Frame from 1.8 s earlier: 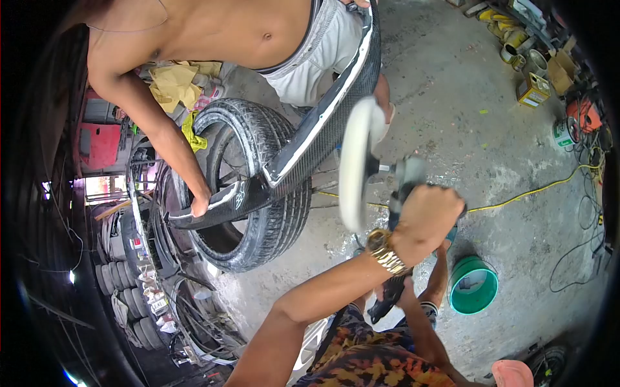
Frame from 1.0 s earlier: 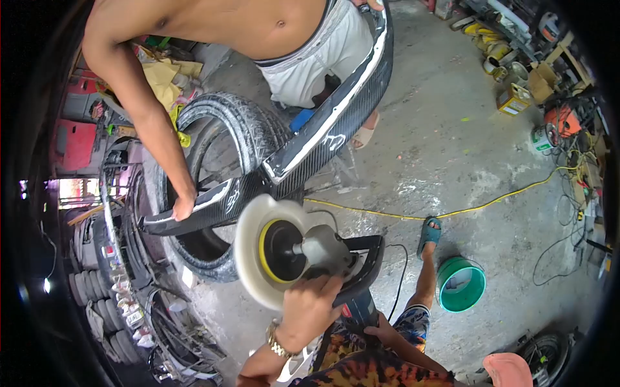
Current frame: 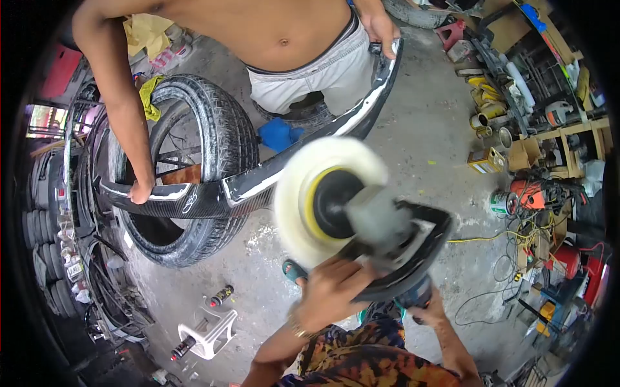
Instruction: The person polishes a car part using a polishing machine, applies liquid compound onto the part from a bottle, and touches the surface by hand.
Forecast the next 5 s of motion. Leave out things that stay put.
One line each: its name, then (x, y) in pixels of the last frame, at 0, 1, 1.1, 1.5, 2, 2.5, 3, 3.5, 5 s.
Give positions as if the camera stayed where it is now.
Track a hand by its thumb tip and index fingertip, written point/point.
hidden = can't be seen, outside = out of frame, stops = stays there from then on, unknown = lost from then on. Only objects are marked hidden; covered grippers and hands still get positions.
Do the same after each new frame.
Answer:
electric polisher with white wool pad: (373, 227) (367, 233) (409, 200) (335, 249) (350, 218) (417, 170) (392, 200) (389, 203) (318, 291)
left hand: (367, 286)/(366, 277) (365, 294)/(362, 282) (403, 254)/(409, 227) (341, 310)/(336, 309) (356, 283)/(346, 284) (420, 225)/(425, 197) (412, 251)/(417, 236) (417, 247)/(422, 235) (309, 309)/(302, 311)
right hand: (403, 310)/(413, 277) (391, 315)/(411, 283) (418, 289)/(432, 270) (378, 320)/(393, 278) (381, 300)/(402, 261) (419, 261)/(420, 253) (401, 289)/(412, 259) (399, 286)/(413, 253) (379, 144)/(390, 117)

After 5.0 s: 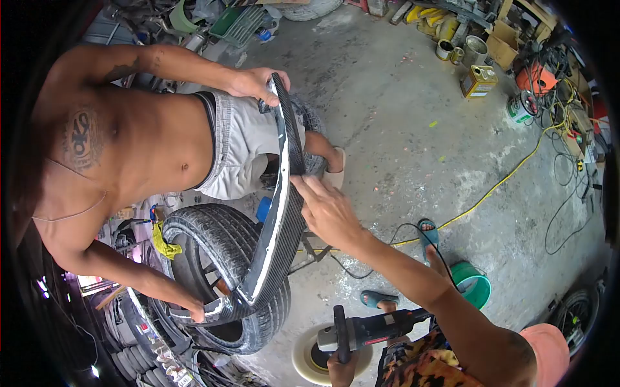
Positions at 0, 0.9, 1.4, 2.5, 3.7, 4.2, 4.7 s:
electric polisher with white wool pad: (360, 333) (359, 329) (359, 324) (360, 323) (387, 318) (374, 264) (372, 259)
left hand: (356, 352)/(351, 356) (354, 347)/(350, 351) (355, 343)/(351, 348) (356, 342)/(353, 347) (407, 371)/(396, 371) (389, 312)/(376, 315) (387, 305)/(376, 307)
right hand: (309, 205)/(297, 176) (306, 194)/(298, 170) (292, 172)/(293, 156) (294, 173)/(296, 155) (469, 338)/(453, 314) (460, 298)/(448, 262) (456, 298)/(444, 271)

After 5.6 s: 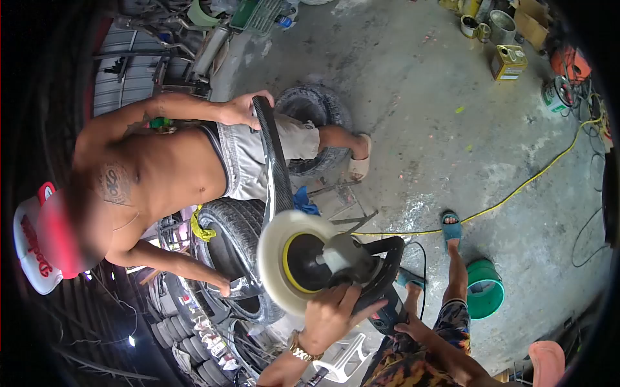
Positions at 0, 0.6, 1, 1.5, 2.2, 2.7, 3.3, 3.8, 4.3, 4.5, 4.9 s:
electric polisher with white wool pad: (347, 266) (353, 249) (366, 219) (349, 270) (303, 318) (309, 301) (303, 314) (310, 319) (308, 342) (313, 346) (330, 360)
left hand: (379, 302)/(356, 288) (403, 261)/(388, 246) (404, 182)/(392, 169) (387, 289)/(382, 279) (302, 356)/(294, 350) (295, 348)/(285, 349) (291, 351)/(284, 355) (287, 345)/(282, 347) (291, 361)/(289, 360) (305, 368)/(302, 364) (317, 371)/(316, 369)
right hand: (391, 324)/(389, 313) (395, 309)/(376, 318) (407, 246)/(381, 278) (392, 310)/(366, 330) (354, 350)/(360, 335) (385, 339)/(394, 300) (374, 346)/(381, 311) (371, 322)/(380, 306) (350, 344)/(359, 325) (347, 337)/(359, 326) (349, 336)/(366, 333)

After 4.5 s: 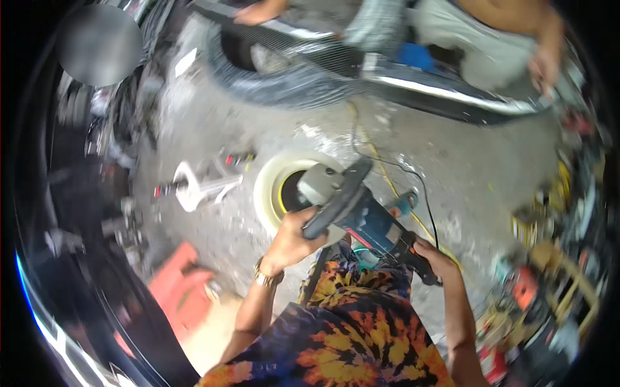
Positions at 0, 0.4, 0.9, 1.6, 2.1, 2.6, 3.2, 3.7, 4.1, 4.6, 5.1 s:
electric polisher with white wool pad: (347, 205) (290, 216) (203, 204) (206, 216) (224, 228) (224, 236) (240, 205) (287, 207) (299, 195) (332, 201) (369, 211)
large black compound bottle with red cap: (170, 189) (170, 189) (170, 189) (170, 189) (171, 188) (180, 173) (353, 262) (435, 262) (518, 310) (539, 220) (556, 179)
left hand: (323, 230)/(321, 220) (274, 223)/(273, 218) (204, 213)/(203, 211) (204, 225)/(204, 227) (223, 235)/(224, 236) (221, 233)/(225, 237) (259, 198)/(263, 193) (305, 204)/(306, 194) (289, 203)/(287, 199) (324, 209)/(320, 207) (360, 232)/(355, 220)
right hand: (415, 240)/(400, 229) (352, 217)/(355, 225) (244, 154)/(253, 153) (182, 177)/(186, 185) (169, 179)/(170, 187) (173, 165)/(181, 173) (366, 283)/(369, 249) (449, 278)/(443, 251) (514, 334)/(528, 311) (537, 216)/(537, 219) (544, 166)/(550, 167)

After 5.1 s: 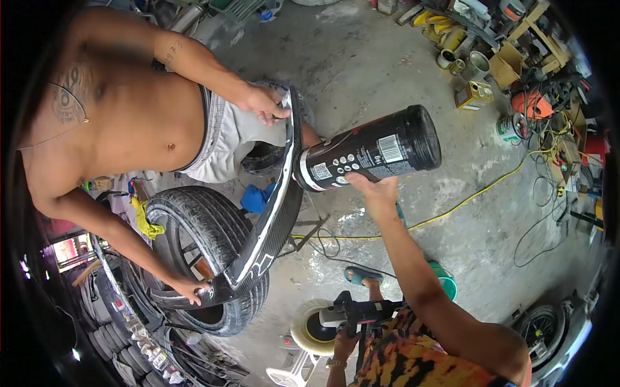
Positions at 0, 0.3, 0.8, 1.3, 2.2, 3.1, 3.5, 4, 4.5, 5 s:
electric polisher with white wool pad: (353, 313) (349, 318) (344, 315) (357, 295) (328, 363) (311, 386) (308, 386) outside (290, 379) outside
large black compound bottle with red cap: (368, 151) (361, 159) (400, 113) (382, 92) (304, 335) outside outside outside outside outside
left hand: (361, 330)/(352, 327) (359, 334)/(349, 328) (348, 324)/(338, 320) (355, 287)/(344, 280) (337, 367)/(335, 366) outside outside (312, 386)/(315, 386) outside outside
right hand: (344, 174)/(353, 154) (344, 175)/(353, 158) (398, 114)/(396, 113) (377, 98)/(377, 101) (306, 321)/(314, 322) outside outside (268, 384)/(275, 377) (294, 358)/(303, 351) outside/(294, 386)

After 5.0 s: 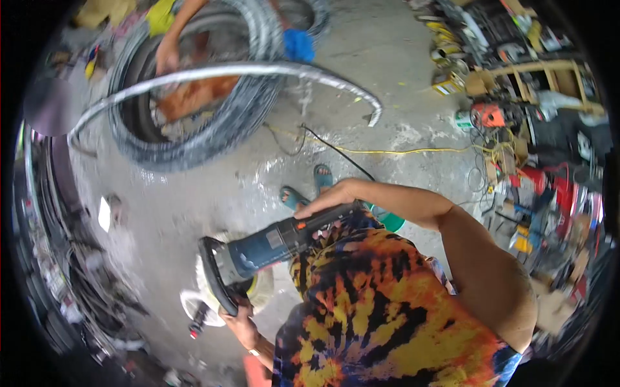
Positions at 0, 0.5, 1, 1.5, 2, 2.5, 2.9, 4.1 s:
electric polisher with white wool pad: (254, 253) (279, 236) (297, 226) (300, 230) (273, 238) (267, 239) (271, 228) (263, 218)
left hand: (245, 298)/(242, 298) (254, 269)/(248, 268) (296, 259)/(294, 260) (302, 256)/(299, 260) (274, 261)/(270, 262) (270, 257)/(268, 261) (271, 256)/(267, 257) (237, 268)/(233, 268)
right hand: (298, 213)/(309, 228) (329, 205)/(337, 198) (337, 79)/(332, 61) (233, 102)/(224, 85) (232, 116)/(213, 88) (215, 122)/(199, 97) (305, 183)/(303, 164) (355, 224)/(335, 210)

